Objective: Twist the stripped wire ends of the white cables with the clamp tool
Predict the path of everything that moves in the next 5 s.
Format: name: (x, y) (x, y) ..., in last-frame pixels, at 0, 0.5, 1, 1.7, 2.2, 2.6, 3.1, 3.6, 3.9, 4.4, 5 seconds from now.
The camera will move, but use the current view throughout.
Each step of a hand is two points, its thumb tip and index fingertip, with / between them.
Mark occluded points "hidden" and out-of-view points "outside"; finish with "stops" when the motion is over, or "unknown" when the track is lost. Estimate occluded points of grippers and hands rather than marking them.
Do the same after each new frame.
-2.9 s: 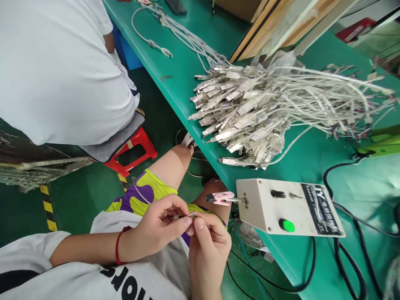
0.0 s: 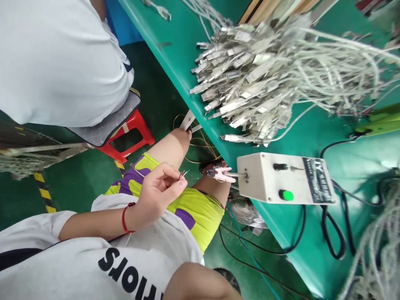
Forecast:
white cable with stripped wire ends: (174, 178) (184, 197) (187, 197) (182, 187) (185, 175) (188, 176) (188, 177) (181, 187) (179, 199) (182, 207) (184, 187)
left hand: (186, 180)/(177, 183) (198, 199)/(191, 197) (200, 201)/(195, 198) (196, 189)/(195, 190) (198, 176)/(195, 177) (200, 177)/(198, 177) (200, 178)/(199, 178) (192, 189)/(190, 187) (196, 204)/(196, 206) (199, 214)/(199, 217) (196, 190)/(197, 190)

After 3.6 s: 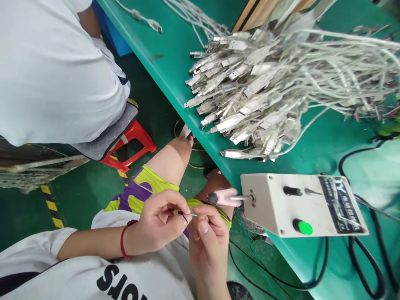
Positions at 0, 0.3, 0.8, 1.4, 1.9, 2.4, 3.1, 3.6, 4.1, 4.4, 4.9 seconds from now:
white cable with stripped wire ends: (176, 213) (173, 230) (177, 240) (180, 214) (183, 199) (185, 198) (178, 209) (173, 225) (174, 230) (172, 215) (179, 198)
left hand: (188, 214)/(186, 215) (193, 235)/(192, 240) (197, 248)/(197, 254) (193, 215)/(194, 219) (200, 200)/(196, 201) (203, 199)/(199, 200) (191, 210)/(189, 213) (190, 234)/(188, 231) (191, 242)/(190, 244) (190, 222)/(189, 225) (194, 201)/(191, 200)
right hand: (202, 218)/(196, 211) (200, 225)/(197, 223) (200, 228)/(197, 235) (235, 205)/(220, 187) (249, 193)/(223, 195) (247, 195)/(223, 196) (203, 216)/(198, 214) (196, 224)/(193, 223) (194, 218)/(189, 221) (225, 207)/(209, 191) (232, 205)/(209, 187)

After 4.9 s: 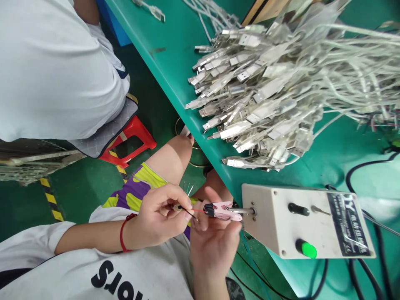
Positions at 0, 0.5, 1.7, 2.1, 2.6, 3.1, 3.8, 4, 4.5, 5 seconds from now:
white cable with stripped wire ends: (176, 208) (175, 225) (181, 208) (182, 209) (172, 216) (171, 233) (174, 245) (175, 249) (180, 251) (181, 244)
left hand: (191, 211)/(188, 212) (192, 231)/(190, 231) (200, 206)/(193, 207) (199, 209)/(194, 209) (187, 215)/(182, 213) (186, 238)/(185, 243) (191, 266)/(190, 265) (194, 269)/(192, 268) (197, 265)/(197, 270) (200, 257)/(201, 263)
right hand: (232, 219)/(208, 196) (202, 230)/(199, 227) (240, 209)/(224, 199) (241, 219)/(215, 192) (204, 220)/(195, 211) (195, 237)/(192, 231) (198, 242)/(194, 248) (198, 245)/(196, 252) (204, 243)/(201, 249) (205, 236)/(203, 249)

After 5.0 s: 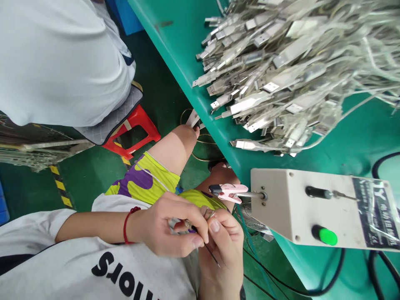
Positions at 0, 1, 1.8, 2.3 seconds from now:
white cable with stripped wire ends: (183, 225) (184, 222) (180, 236) (174, 212)
left hand: (203, 239)/(203, 244) (202, 239)/(204, 241) (203, 251)/(202, 249) (190, 224)/(189, 219)
right hand: (209, 219)/(207, 232) (212, 218)/(205, 218) (213, 237)/(211, 236) (231, 226)/(213, 205)

